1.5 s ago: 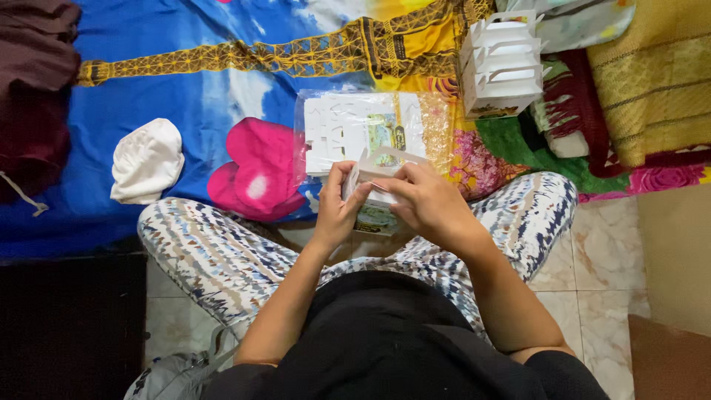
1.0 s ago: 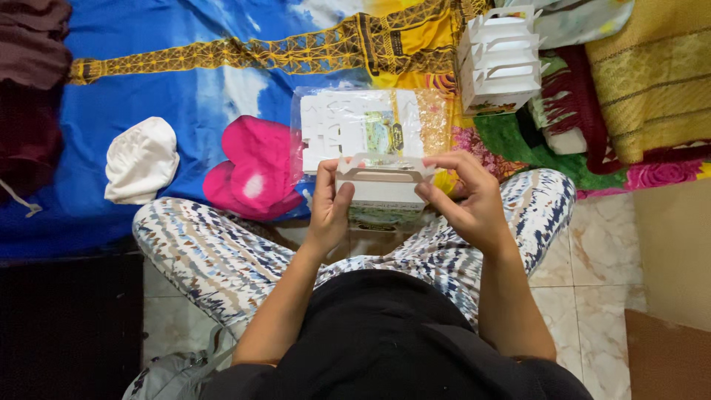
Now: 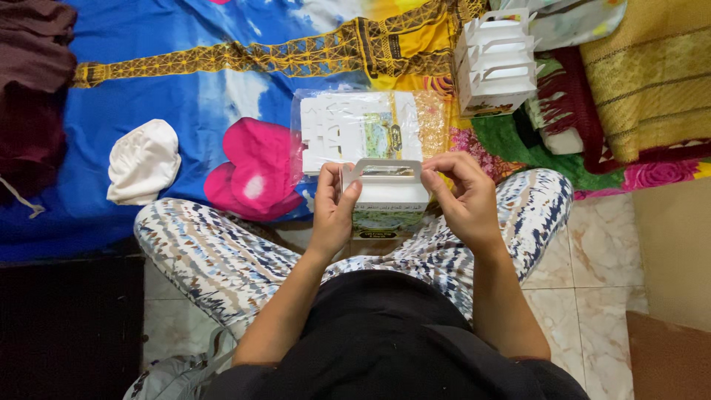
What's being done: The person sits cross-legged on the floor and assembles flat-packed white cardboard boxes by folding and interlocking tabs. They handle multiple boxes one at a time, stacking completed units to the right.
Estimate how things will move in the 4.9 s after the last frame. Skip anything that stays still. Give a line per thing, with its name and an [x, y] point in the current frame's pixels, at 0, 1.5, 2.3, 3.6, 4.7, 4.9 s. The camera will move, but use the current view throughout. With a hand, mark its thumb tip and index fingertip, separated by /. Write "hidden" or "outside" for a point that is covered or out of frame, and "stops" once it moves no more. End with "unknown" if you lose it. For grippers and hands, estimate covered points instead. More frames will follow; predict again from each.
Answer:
left hand: [357, 182]/[353, 175] [382, 198]/[353, 167] [385, 198]/[366, 169] [376, 189]/[373, 170] [375, 195]/[366, 175] [380, 196]/[369, 175]
right hand: [427, 175]/[426, 169] [400, 172]/[399, 167] [384, 180]/[389, 176] [386, 181]/[389, 180] [382, 186]/[383, 182] [387, 184]/[391, 182]

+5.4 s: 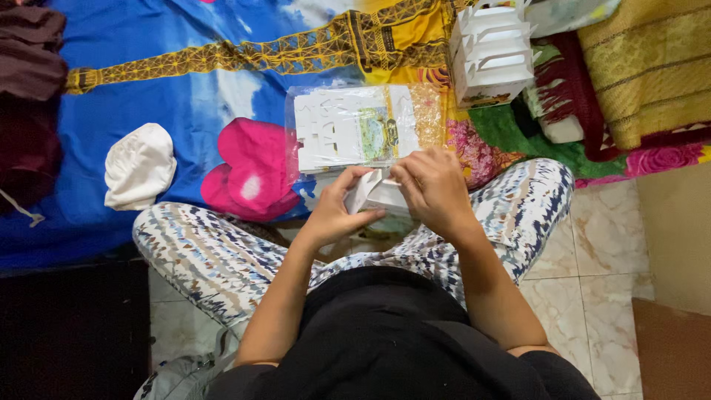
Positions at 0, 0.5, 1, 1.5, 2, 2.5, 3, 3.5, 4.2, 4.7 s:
white cardboard gable box: [380, 196] [365, 158] [376, 200] [375, 202] [372, 204] [373, 204] [373, 201] [377, 191] [372, 187] [412, 139]
left hand: [384, 216]/[375, 176] [385, 198]/[374, 169] [355, 173]/[360, 159] [340, 178]/[349, 169] [341, 183]/[352, 173] [354, 183]/[356, 174] [376, 203]/[359, 166] [364, 185]/[352, 157] [364, 204]/[349, 156] [400, 159]/[382, 125]
right hand: [396, 167]/[397, 166] [401, 158]/[396, 153] [391, 177]/[387, 168] [373, 175]/[375, 169] [364, 185]/[367, 181] [369, 183]/[372, 179] [376, 176]/[381, 172] [405, 155]/[410, 155] [395, 159]/[395, 154] [462, 134]/[467, 99]

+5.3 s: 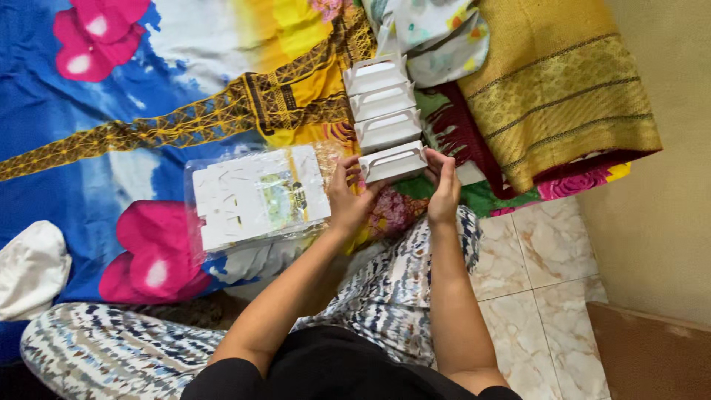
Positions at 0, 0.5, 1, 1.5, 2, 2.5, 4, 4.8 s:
white cardboard gable box: [393, 166] [393, 158] [411, 152] stops
white cardboard gable box: hidden hidden hidden hidden [284, 183] [302, 181] [335, 178] [276, 185]
clear plastic pack of flat boxes: [262, 198] [262, 198] [262, 198] [279, 189] [271, 190] [261, 194] [229, 202] [225, 204]
left hand: [383, 181]/[358, 158] [383, 174]/[356, 151] [330, 205]/[312, 185] [286, 227]/[253, 198] [275, 228]/[240, 201] [275, 226]/[235, 199] [257, 231]/[221, 204] [242, 231]/[204, 214]
right hand: [454, 161]/[429, 150] [448, 162]/[428, 147] [462, 174]/[463, 163] [367, 160]/[368, 160] [324, 197]/[343, 189] [342, 195]/[349, 190] [361, 193]/[370, 179] [321, 193]/[338, 172]

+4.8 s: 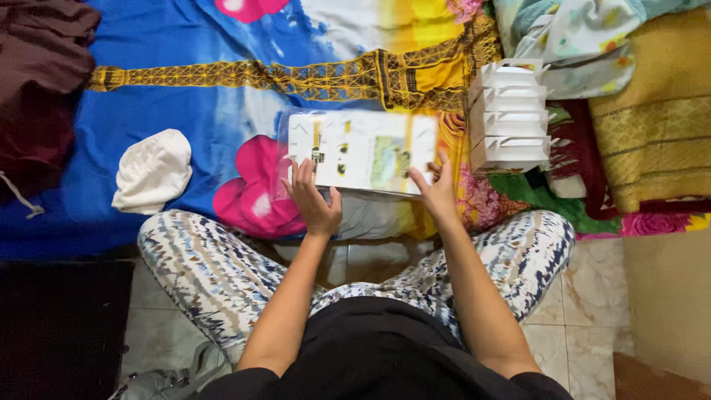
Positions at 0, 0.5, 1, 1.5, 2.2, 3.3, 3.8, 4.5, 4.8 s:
white cardboard gable box: [375, 152] [371, 155] [370, 153] [381, 150] [383, 191] [418, 202] [415, 195] [401, 191] [406, 187]
left hand: [332, 187]/[309, 161] [346, 175]/[320, 158] [347, 175]/[323, 161] [358, 165]/[351, 156] [343, 171]/[326, 143] [417, 264]/[374, 152] [399, 230]/[392, 201] [376, 200]/[373, 164] [348, 185]/[358, 154]
right hand: [413, 171]/[431, 156] [402, 189]/[417, 174] [400, 191]/[414, 174] [404, 188]/[419, 171] [423, 204]/[416, 189] [443, 243]/[452, 177] [445, 209]/[453, 185] [450, 202]/[444, 176] [443, 208]/[444, 175]

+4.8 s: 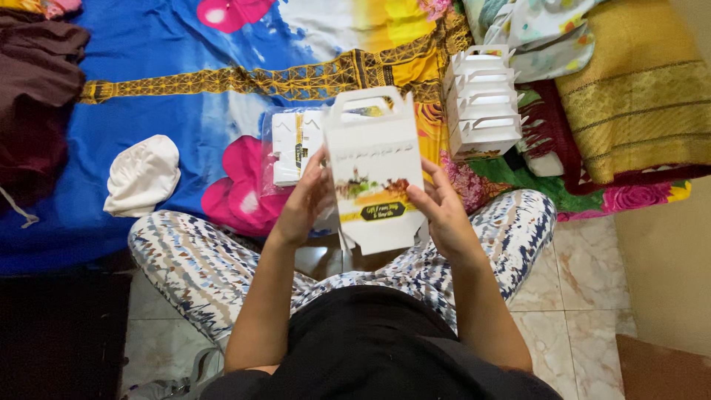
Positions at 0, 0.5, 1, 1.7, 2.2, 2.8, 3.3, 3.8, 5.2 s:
white cardboard gable box: [375, 172] [383, 172] [378, 180] [402, 218] [392, 209] [387, 210] [385, 206] [385, 209] [394, 182]
left hand: [318, 173]/[330, 146] [360, 207]/[372, 177] [342, 205]/[308, 146] [356, 245]/[360, 214] [350, 211]/[346, 189] [368, 221]/[355, 179] [367, 219]/[355, 180] [363, 221]/[347, 195] [380, 205]/[333, 155]
right hand: [411, 189]/[413, 160] [432, 177]/[419, 162] [423, 211]/[463, 164] [483, 250]/[460, 203] [432, 230]/[453, 172] [414, 238]/[424, 196] [416, 227]/[415, 197] [418, 226]/[411, 206] [387, 220]/[423, 170]

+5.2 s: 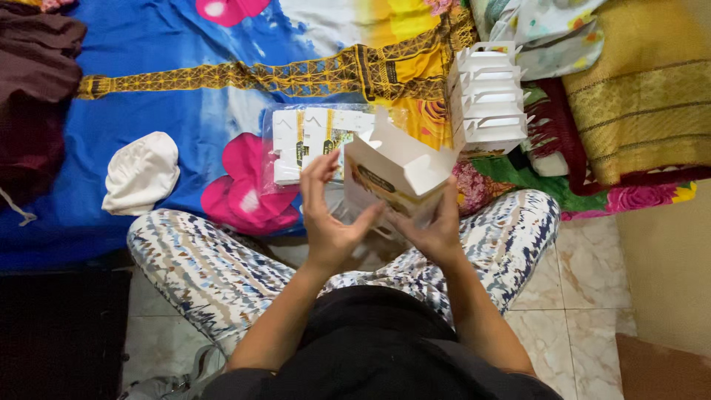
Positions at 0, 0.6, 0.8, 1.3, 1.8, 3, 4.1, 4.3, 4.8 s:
white cardboard gable box: [398, 180] [386, 206] [392, 205] [393, 203] [398, 219] [396, 210] [393, 187] [388, 185] [378, 182]
left hand: [383, 203]/[335, 151] [371, 220]/[344, 178] [376, 237]/[344, 198] [363, 217]/[355, 200] [382, 267]/[349, 231] [372, 221]/[366, 190] [381, 204]/[373, 189] [382, 203]/[367, 185] [377, 203]/[361, 187]
right hand: [390, 218]/[427, 167] [398, 239]/[456, 174] [411, 232]/[449, 194] [420, 218]/[427, 203] [423, 229]/[437, 224] [418, 214]/[433, 182] [393, 212]/[399, 189] [380, 223]/[381, 198] [389, 207]/[391, 180]

